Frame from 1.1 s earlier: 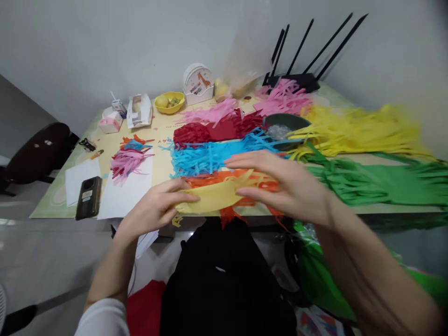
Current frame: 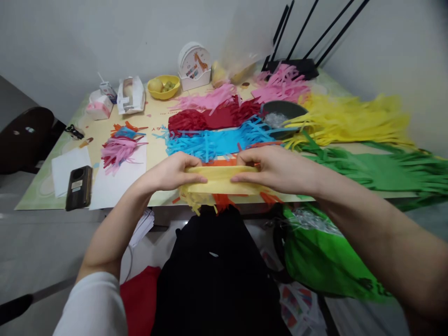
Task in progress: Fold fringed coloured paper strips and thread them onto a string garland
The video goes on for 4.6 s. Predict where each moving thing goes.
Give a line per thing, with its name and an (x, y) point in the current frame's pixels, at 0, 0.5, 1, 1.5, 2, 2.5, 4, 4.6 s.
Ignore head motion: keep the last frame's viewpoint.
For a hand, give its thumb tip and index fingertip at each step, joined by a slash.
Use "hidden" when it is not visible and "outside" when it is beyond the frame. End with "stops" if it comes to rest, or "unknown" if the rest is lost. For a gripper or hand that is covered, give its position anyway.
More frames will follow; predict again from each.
yellow fringed paper strip: (218, 180) (224, 181) (220, 185) (218, 190) (218, 193) (216, 196) (217, 197) (222, 217)
left hand: (209, 181)/(194, 182) (212, 182)/(201, 185) (203, 183)/(202, 184) (193, 194)/(198, 199) (201, 194)/(200, 189) (199, 195)/(201, 196) (200, 199)/(203, 202) (215, 218)/(217, 220)
right hand: (230, 177)/(250, 178) (237, 177)/(258, 182) (236, 185)/(235, 185) (241, 191)/(239, 198) (234, 193)/(232, 186) (234, 196)/(228, 194) (235, 199)/(232, 202) (244, 220)/(230, 226)

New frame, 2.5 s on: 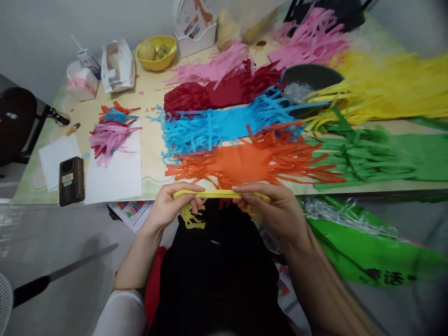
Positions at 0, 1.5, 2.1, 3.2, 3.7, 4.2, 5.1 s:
yellow fringed paper strip: (218, 194) (219, 197) (226, 223) (228, 204) (235, 205) (241, 205) (222, 224)
left hand: (198, 194)/(201, 194) (199, 200)/(203, 202) (217, 224)/(220, 224) (222, 208)/(236, 197) unknown
right hand: (240, 195)/(233, 192) (241, 198)/(238, 202) (253, 229)/(235, 238) (233, 209)/(229, 209) (305, 71)/(296, 78) (288, 87)/(287, 91) (294, 82)/(295, 79)

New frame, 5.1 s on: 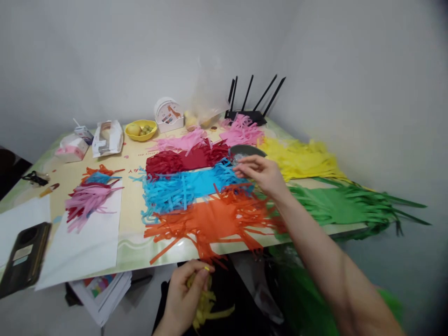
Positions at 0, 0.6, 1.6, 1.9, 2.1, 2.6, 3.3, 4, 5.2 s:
yellow fringed paper strip: (205, 299) (196, 308) (190, 299) (191, 297) (193, 295) (196, 283) (185, 286) (185, 267) (183, 283)
small clear plastic fastener: hidden hidden hidden (250, 154) (241, 186) (196, 255) (193, 252) (191, 247) (190, 251)
left hand: (206, 266)/(213, 274) (199, 276)/(208, 281) (187, 265)/(194, 267) (190, 263)/(197, 266) (193, 266)/(199, 270) (191, 256)/(199, 255) (187, 259)/(195, 261) (189, 254)/(196, 251) (187, 251)/(193, 254)
right hand: (238, 167)/(238, 164) (205, 256)/(202, 253) (243, 165)/(244, 165) (251, 156)/(250, 156) (243, 189)/(241, 183) (198, 258)/(198, 253) (199, 252)/(193, 251) (194, 251)/(187, 247) (194, 251)/(195, 251)

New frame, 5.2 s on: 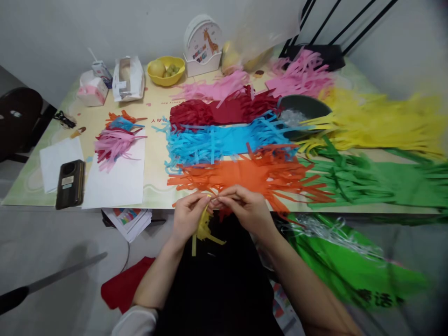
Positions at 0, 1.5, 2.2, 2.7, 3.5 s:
yellow fringed paper strip: (204, 222) (198, 212) (196, 212) (195, 211) (197, 217)
small clear plastic fastener: (214, 198) (211, 208) (208, 207) (206, 206) (204, 202)
left hand: (211, 197)/(216, 201) (209, 206)/(209, 210) (206, 206)/(207, 210) (205, 207)/(206, 210) (200, 208)/(203, 204)
right hand: (218, 198)/(218, 199) (209, 210)/(215, 207) (207, 212)/(213, 209) (207, 209)/(210, 207) (205, 203)/(206, 202)

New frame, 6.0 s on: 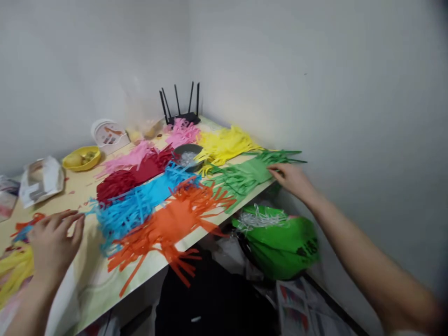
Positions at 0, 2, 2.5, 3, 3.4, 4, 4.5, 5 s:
green fringed paper strip: (255, 172) (271, 134) (224, 121) (157, 187) (123, 276) (134, 275) (132, 272) (140, 278)
right hand: (269, 174)/(264, 172) (251, 156)/(247, 150) (272, 137)/(262, 145) unknown

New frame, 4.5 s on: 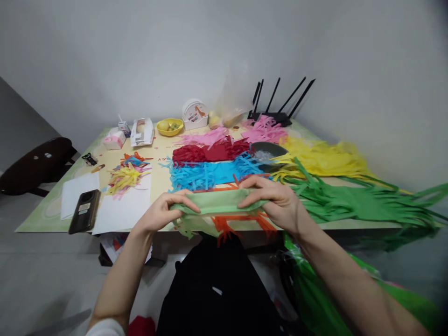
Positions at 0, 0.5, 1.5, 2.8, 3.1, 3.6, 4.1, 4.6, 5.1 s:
green fringed paper strip: (216, 202) (218, 209) (219, 208) (222, 210) (225, 207) (225, 209) (223, 209) (221, 210) (223, 214)
left hand: (185, 214)/(196, 214) (207, 212)/(199, 215) (202, 202)/(196, 207) (216, 209)/(203, 213) (213, 205)/(206, 207) (213, 205)/(207, 210) (200, 210)/(205, 214) (208, 211)/(200, 214) (209, 212)/(207, 215)
right hand: (253, 200)/(240, 209) (258, 219)/(233, 211) (237, 204)/(240, 210) (231, 213)/(244, 214) (237, 207)/(244, 215) (238, 207)/(241, 210) (247, 214)/(240, 217) (236, 213)/(239, 213) (237, 215)/(232, 206)

